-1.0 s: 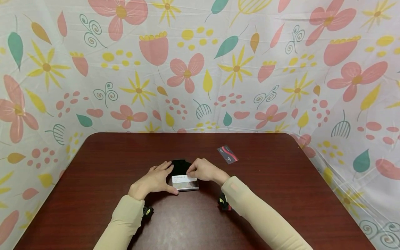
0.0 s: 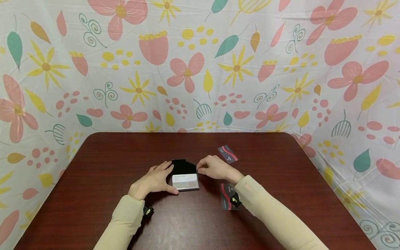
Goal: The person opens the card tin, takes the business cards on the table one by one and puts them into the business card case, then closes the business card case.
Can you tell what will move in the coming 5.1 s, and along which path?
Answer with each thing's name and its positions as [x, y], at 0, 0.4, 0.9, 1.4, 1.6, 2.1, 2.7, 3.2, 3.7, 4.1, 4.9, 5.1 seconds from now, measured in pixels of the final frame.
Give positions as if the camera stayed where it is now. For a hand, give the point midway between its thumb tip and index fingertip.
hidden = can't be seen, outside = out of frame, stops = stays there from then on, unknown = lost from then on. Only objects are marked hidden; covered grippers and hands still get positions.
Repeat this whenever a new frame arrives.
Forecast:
gray business card with red wave: [227, 197] [227, 197] [227, 197] [230, 197] [230, 197] [231, 199] [229, 195] [219, 182] [209, 173] [199, 169] [185, 169] [185, 170]
right hand: [204, 170] [218, 174] [228, 184] [232, 191] [233, 191] [234, 187] [237, 182] [237, 176] [226, 168] [217, 164] [203, 164] [201, 164]

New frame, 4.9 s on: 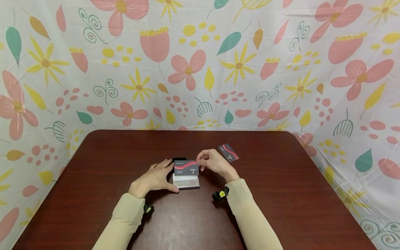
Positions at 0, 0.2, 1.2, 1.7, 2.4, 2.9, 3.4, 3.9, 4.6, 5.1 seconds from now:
gray business card with red wave: [186, 168] [185, 168] [186, 175] stops
right hand: [203, 163] [202, 163] [202, 169] [202, 172] [202, 174] [204, 167] [228, 156] [239, 155] [240, 159] [241, 159]

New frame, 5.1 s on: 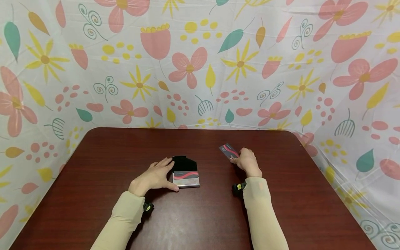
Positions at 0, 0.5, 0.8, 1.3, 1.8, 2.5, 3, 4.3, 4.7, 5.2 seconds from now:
gray business card with red wave: [229, 152] [229, 152] [230, 153] [225, 155] [213, 152] [193, 160] [186, 167] [185, 175] stops
right hand: [242, 158] [242, 158] [242, 158] [239, 154] [228, 151] [208, 157] [201, 161] [197, 169] stops

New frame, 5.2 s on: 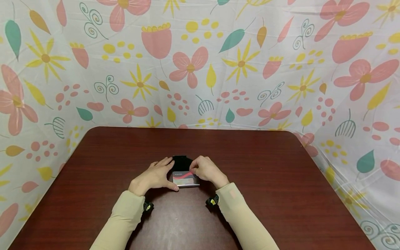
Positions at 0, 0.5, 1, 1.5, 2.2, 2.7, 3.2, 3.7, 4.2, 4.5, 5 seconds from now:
right hand: [197, 171] [197, 171] [197, 170] [201, 161] [202, 161] [202, 161] [203, 162] [203, 163] [203, 167] [202, 170] [200, 174]

